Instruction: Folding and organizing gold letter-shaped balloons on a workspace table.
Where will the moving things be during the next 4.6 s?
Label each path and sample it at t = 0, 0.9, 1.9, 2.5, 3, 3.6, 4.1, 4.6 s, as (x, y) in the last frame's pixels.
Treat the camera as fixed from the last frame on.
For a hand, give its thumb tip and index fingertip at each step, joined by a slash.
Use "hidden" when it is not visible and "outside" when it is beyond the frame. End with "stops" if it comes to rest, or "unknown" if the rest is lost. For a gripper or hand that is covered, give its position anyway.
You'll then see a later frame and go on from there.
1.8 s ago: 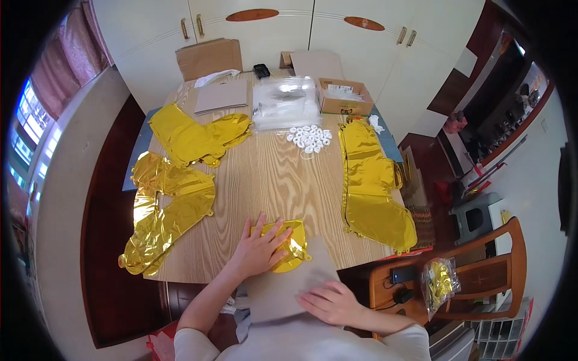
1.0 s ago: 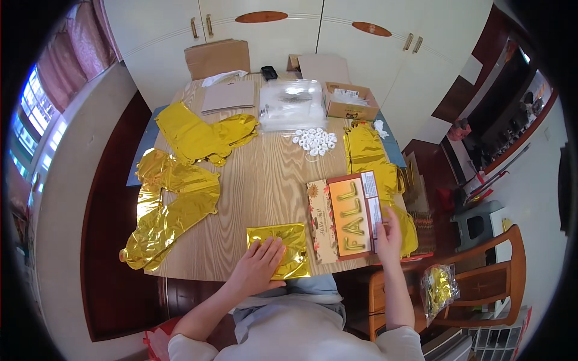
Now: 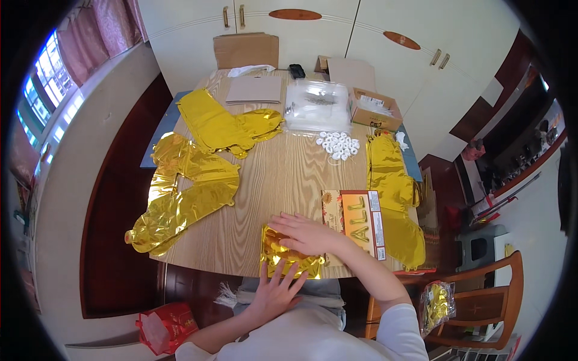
folded gold foil balloon: (291, 253) (292, 250) (290, 250) (288, 250) (283, 255) (254, 249) (227, 241) (272, 252)
FALL printed backing card: (354, 226) (354, 226) (354, 226) (354, 226) (354, 226) (348, 239) (340, 186) (300, 247)
left hand: (299, 300)/(306, 274) (297, 280)/(278, 248) (293, 265)/(271, 233) (291, 262)/(273, 226) (288, 281)/(286, 259) (243, 265)/(248, 261) (203, 247)/(217, 238) (256, 252)/(268, 249)
right hand: (282, 243)/(270, 224) (282, 259)/(269, 240) (291, 261)/(297, 228) (289, 263)/(296, 229) (286, 277)/(292, 237) (332, 286)/(331, 258) (382, 209)/(393, 192) (328, 291)/(341, 270)

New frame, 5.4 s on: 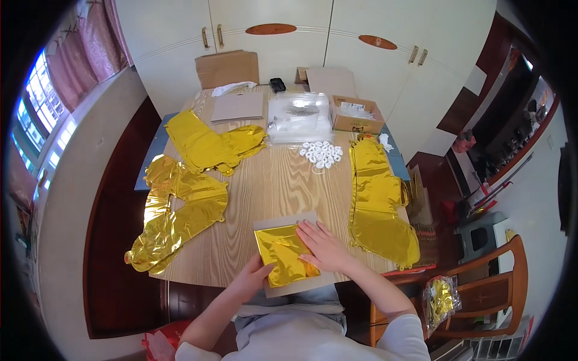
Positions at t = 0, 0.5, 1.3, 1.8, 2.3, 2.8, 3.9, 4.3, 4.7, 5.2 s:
folded gold foil balloon: (286, 255) (288, 254) (279, 264) (259, 280) (234, 267) (240, 265) (243, 265) (247, 276) (255, 280) (251, 282)
FALL printed backing card: (292, 255) (292, 254) (285, 261) (264, 278) (238, 259) (242, 258) (247, 260) (252, 272) (259, 278) (256, 278)
clear plastic bag with warning text: hidden hidden hidden hidden (299, 119) (300, 118) (295, 110) (286, 200) (285, 210) (285, 210)
left hand: (270, 261)/(273, 251) (287, 279)/(279, 238) (256, 289)/(240, 272) (253, 297)/(255, 289) (233, 288)/(230, 282) (239, 284)/(235, 278) (240, 286)/(236, 273) (242, 294)/(242, 283) (252, 298)/(254, 289) (249, 299)/(250, 290)
right hand: (301, 256)/(300, 229) (300, 269)/(300, 229) (302, 284)/(291, 237) (275, 260)/(257, 229) (294, 129)/(304, 114) (294, 131)/(297, 123) (295, 108)/(295, 108) (276, 221)/(282, 205) (285, 230)/(282, 217) (284, 234)/(285, 228)

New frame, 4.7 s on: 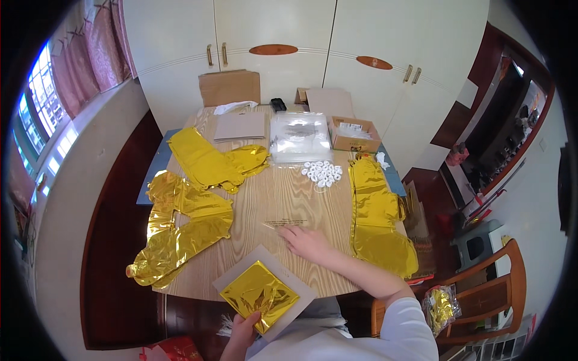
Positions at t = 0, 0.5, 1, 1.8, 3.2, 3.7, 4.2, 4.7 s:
folded gold foil balloon: (259, 295) (255, 297) (261, 296) (267, 287) (271, 286) (271, 285) (275, 280) (276, 271)
FALL printed backing card: (264, 292) (261, 293) (266, 292) (269, 282) (270, 281) (269, 280) (274, 274) (274, 268)
clear plastic bag with warning text: (288, 227) (288, 227) (296, 231) (297, 244) (273, 267) stops
left hand: (257, 312)/(258, 304) (254, 314)/(254, 305) (258, 312)/(260, 305) (268, 305)/(270, 298) (266, 311)/(270, 311) (270, 309)/(275, 309) (261, 310)/(276, 307) (267, 309)/(281, 305)
right hand: (288, 246)/(286, 234) (288, 250)/(288, 244) (286, 254)/(285, 250) (282, 265)/(284, 261) (275, 299)/(271, 293) (275, 304)/(270, 294) (283, 311)/(278, 305) (283, 299)/(280, 291)

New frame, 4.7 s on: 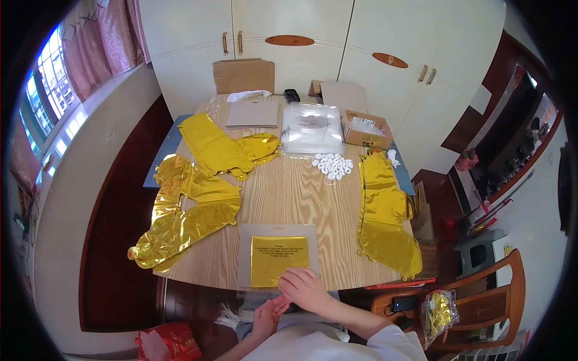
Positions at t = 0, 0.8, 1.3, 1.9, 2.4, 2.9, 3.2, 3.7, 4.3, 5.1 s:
folded gold foil balloon: (280, 262) (286, 254) (286, 255) (289, 244) (289, 242) (292, 242) (284, 245) (281, 251) stops
FALL printed backing card: (278, 258) (284, 251) (284, 254) (288, 243) (285, 242) (290, 241) (283, 243) (279, 248) stops
clear plastic bag with warning text: (278, 257) (284, 251) (284, 254) (288, 241) (285, 239) (290, 239) (283, 242) (279, 248) stops
left hand: (268, 300)/(282, 296) (268, 286)/(269, 270) (269, 284)/(272, 273) (268, 256)/(269, 248) (264, 248)/(264, 245) (267, 249)/(269, 245) (266, 264)/(268, 253) (272, 264)/(268, 248) stops
right hand: (285, 290)/(283, 282) (297, 281)/(296, 270) (304, 282)/(297, 273) (329, 193)/(329, 190) (326, 206)/(325, 202) (299, 278)/(300, 272) (311, 277)/(311, 274) (343, 164)/(342, 165) (351, 157)/(358, 155) (350, 134)/(353, 137)

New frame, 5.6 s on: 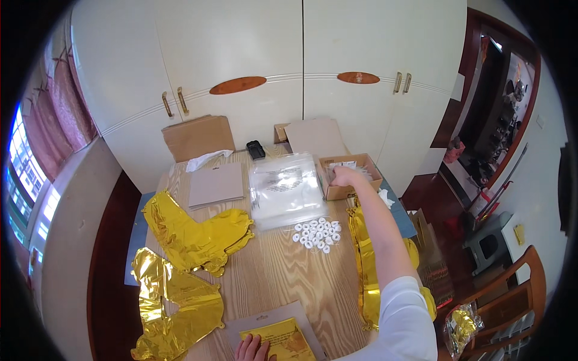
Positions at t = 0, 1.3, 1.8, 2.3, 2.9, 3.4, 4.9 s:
bunch of clear straws: hidden (343, 202) (333, 211) hidden hidden hidden hidden
right hand: (331, 188)/(333, 171) (343, 213)/(345, 205) (332, 223)/(340, 216) (348, 223)/(351, 209) outside outside (320, 349)/(313, 346)

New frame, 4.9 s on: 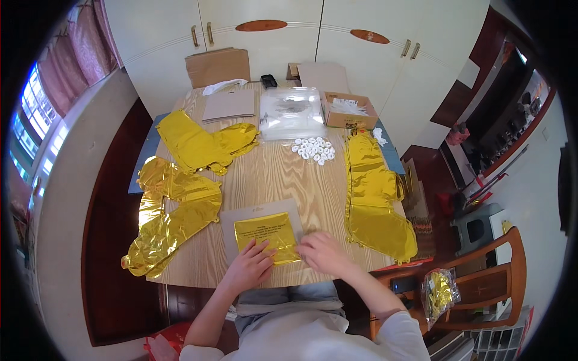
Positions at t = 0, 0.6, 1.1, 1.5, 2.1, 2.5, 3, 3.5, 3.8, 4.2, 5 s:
folded gold foil balloon: (267, 239) (266, 242) (275, 241) (276, 241) (275, 240) (279, 246) (282, 240) (279, 240) (279, 245) (279, 247) (281, 256)
FALL printed backing card: (266, 236) (263, 239) (273, 236) (274, 237) (272, 236) (276, 241) (279, 236) (277, 236) (277, 241) (278, 244) (279, 251)
clear plastic bag with warning text: (266, 236) (263, 239) (273, 236) (274, 237) (272, 236) (276, 241) (279, 236) (277, 236) (277, 241) (278, 244) (279, 251)
left hand: (271, 266)/(269, 262) (259, 269)/(259, 261) (250, 268)/(257, 257) (251, 269)/(257, 257) (252, 268)/(257, 259) (250, 272)/(258, 262) (257, 281)/(257, 261) (265, 273)/(264, 260) (260, 276)/(260, 267) (255, 293)/(254, 276) (250, 288)/(249, 285)
right hand: (305, 255)/(299, 250) (302, 254)/(294, 247) (257, 289)/(253, 281) (254, 287)/(253, 282) (262, 293)/(262, 290) (362, 257)/(360, 259) (406, 244)/(406, 246) (319, 274)/(315, 268) (319, 286)/(313, 279) (324, 283)/(324, 264) (324, 277)/(329, 275)

